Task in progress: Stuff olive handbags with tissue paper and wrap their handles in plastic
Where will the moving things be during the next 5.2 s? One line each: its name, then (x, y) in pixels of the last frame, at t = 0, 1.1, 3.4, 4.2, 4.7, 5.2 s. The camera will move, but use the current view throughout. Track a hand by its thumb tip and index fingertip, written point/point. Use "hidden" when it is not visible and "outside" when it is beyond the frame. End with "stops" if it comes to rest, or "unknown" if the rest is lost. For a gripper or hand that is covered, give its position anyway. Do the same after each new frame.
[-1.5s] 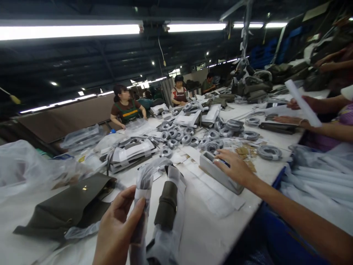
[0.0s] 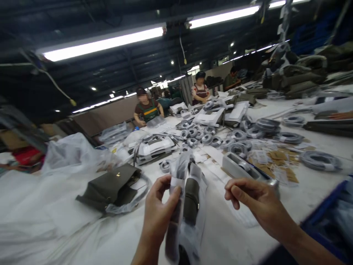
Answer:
olive handbag with wrapped buckle handle: (188, 210) (185, 216) hidden (177, 218) stops
hang tag with string: hidden hidden (255, 124) (224, 153) (217, 169) (223, 170)
left hand: (178, 185)/(173, 178) (185, 193)/(181, 184) unknown
right hand: (229, 188)/(224, 190) (187, 187)/(195, 196) (254, 125)/(254, 129) (215, 134)/(210, 138) (215, 169)/(208, 145) (224, 166)/(212, 167)

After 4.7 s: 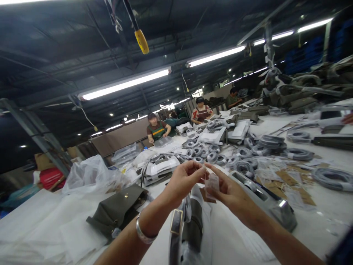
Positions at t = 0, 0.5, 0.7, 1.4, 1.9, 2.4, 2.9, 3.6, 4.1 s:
hang tag with string: (211, 185) (217, 186) (219, 196) (198, 196) (199, 241) (192, 250) outside outside outside
left hand: (210, 168)/(207, 173) (201, 164)/(200, 174) (196, 163)/(196, 171) (199, 177)/(202, 187) (169, 223)/(170, 223) (168, 248)/(168, 260) (162, 264)/(166, 256) outside/(159, 259) unknown
right hand: (208, 185)/(205, 164) (219, 183)/(210, 184) (217, 193)/(210, 195) (199, 204)/(195, 187) (192, 236)/(200, 257) (187, 258)/(181, 243) outside outside/(145, 237) (169, 262)/(165, 238)

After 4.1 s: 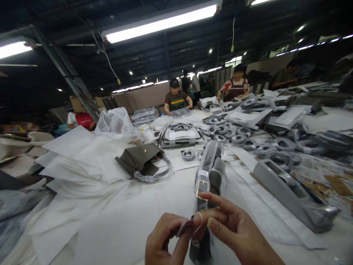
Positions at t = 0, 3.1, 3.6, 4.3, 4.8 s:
olive handbag with gold clasp: (141, 160) hidden (186, 160) (230, 258) (214, 244)

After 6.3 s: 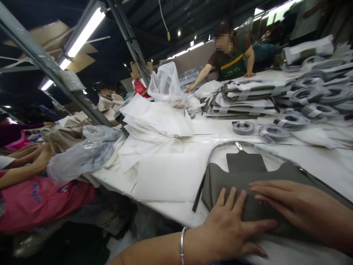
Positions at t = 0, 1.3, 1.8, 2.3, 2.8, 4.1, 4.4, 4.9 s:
olive handbag with gold clasp: (259, 195) (258, 197) (256, 205) (249, 189) stops
white tissue sheet: (168, 177) (167, 155) (243, 172) (250, 196) (251, 196) (259, 198) (258, 197) (260, 196)
left hand: (272, 256)/(280, 220) (267, 257)/(271, 219) (266, 254)/(275, 221) (240, 216)/(257, 210) (235, 216)/(260, 214) (248, 178)/(245, 178) (236, 179)/(234, 180) (247, 178)/(244, 178)
right hand: (263, 200)/(248, 193) (190, 145)/(189, 146) (306, 204)/(263, 186) (300, 238)/(263, 201) (263, 204)/(250, 179) unknown

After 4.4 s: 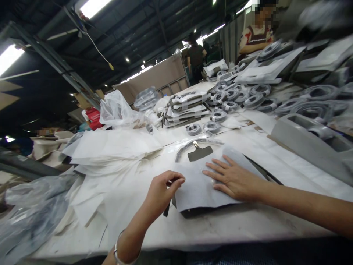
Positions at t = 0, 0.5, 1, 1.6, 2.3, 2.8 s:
white tissue sheet: (210, 184) (211, 183) (211, 180) (209, 174) stops
olive handbag with gold clasp: hidden (249, 113) (249, 113) (249, 109) (224, 77) hidden
left hand: (184, 178)/(185, 180) (197, 173)/(196, 173) unknown

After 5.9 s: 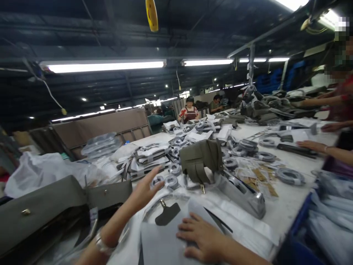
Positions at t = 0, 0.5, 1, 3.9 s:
olive handbag with gold clasp: (201, 160) (199, 166) (198, 163) outside
left hand: (161, 182)/(160, 166) (208, 183)/(201, 162) (191, 161)/(192, 160) (88, 144)/(41, 111)

